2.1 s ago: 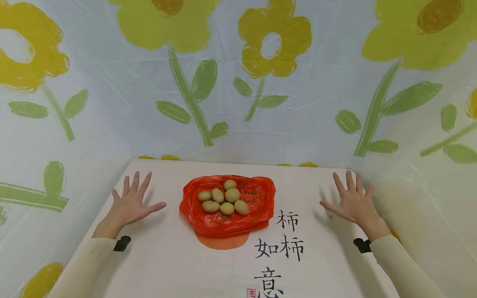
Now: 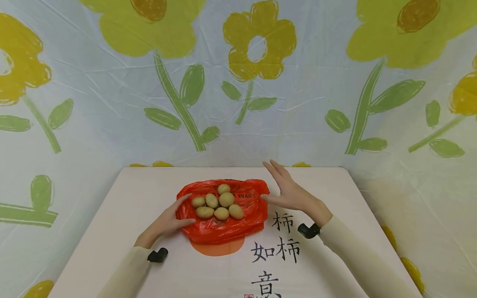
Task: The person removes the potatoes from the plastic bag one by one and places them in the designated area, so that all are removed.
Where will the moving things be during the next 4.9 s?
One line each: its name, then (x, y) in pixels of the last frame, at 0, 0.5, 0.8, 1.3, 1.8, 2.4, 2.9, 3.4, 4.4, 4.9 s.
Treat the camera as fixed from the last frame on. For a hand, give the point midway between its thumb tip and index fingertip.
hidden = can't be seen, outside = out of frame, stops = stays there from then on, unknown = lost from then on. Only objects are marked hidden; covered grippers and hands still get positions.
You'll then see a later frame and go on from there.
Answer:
right hand: (264, 180) (231, 175) (219, 177) (212, 184) (219, 187) (222, 186) stops

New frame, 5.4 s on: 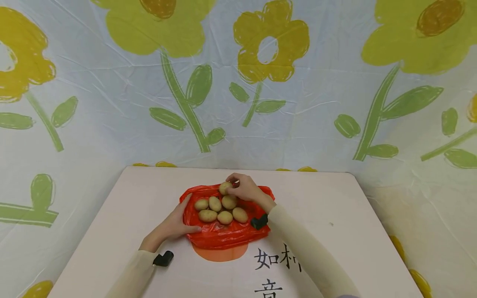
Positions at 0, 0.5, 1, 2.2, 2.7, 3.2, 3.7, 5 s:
small yellow potato: (226, 188) (232, 185) (252, 185) (295, 193) (297, 196) (297, 196) (296, 196) (298, 201)
right hand: (226, 187) (233, 185) (254, 185) (299, 195) stops

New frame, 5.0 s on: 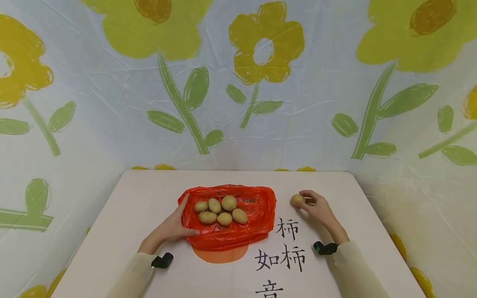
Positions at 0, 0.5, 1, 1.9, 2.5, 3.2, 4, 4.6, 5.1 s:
right hand: (300, 199) (301, 197) (302, 195) (292, 178) (268, 177) (231, 176) (225, 196) (228, 200) (229, 201)

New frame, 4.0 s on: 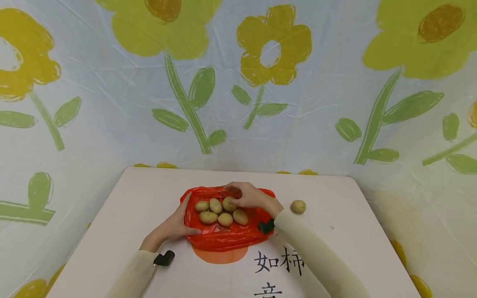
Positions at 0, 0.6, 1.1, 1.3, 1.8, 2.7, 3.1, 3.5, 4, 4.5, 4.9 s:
round yellow potato: (229, 204) (229, 204) (230, 204) (230, 204) (230, 203) (230, 203) (230, 204) (230, 202) (234, 203) (247, 198) (262, 194)
right hand: (227, 196) (229, 200) (230, 202) (228, 203) (228, 203) (228, 203) (228, 204) (228, 202) (233, 204) (245, 198) (261, 195)

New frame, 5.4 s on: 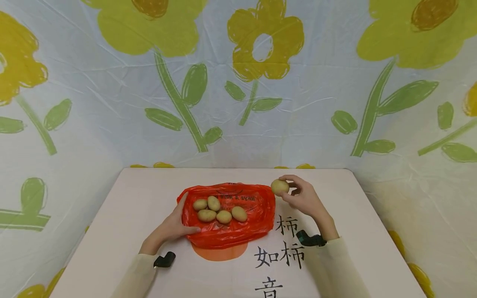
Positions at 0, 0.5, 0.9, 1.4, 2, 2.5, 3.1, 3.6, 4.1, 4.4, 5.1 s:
round yellow potato: (279, 187) (295, 190) (305, 193) (312, 197) (313, 202) stops
right hand: (281, 188) (296, 190) (306, 192) (315, 196) (315, 201) (314, 201) (314, 201) (314, 201) (314, 200) (317, 192) (282, 183)

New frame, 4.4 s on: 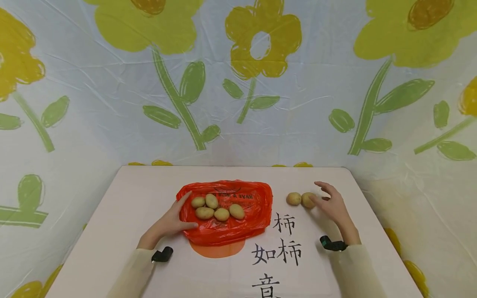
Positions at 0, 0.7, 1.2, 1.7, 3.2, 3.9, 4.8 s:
right hand: (314, 190) (280, 180) (244, 183) (226, 184) (212, 198) (209, 199) (209, 202)

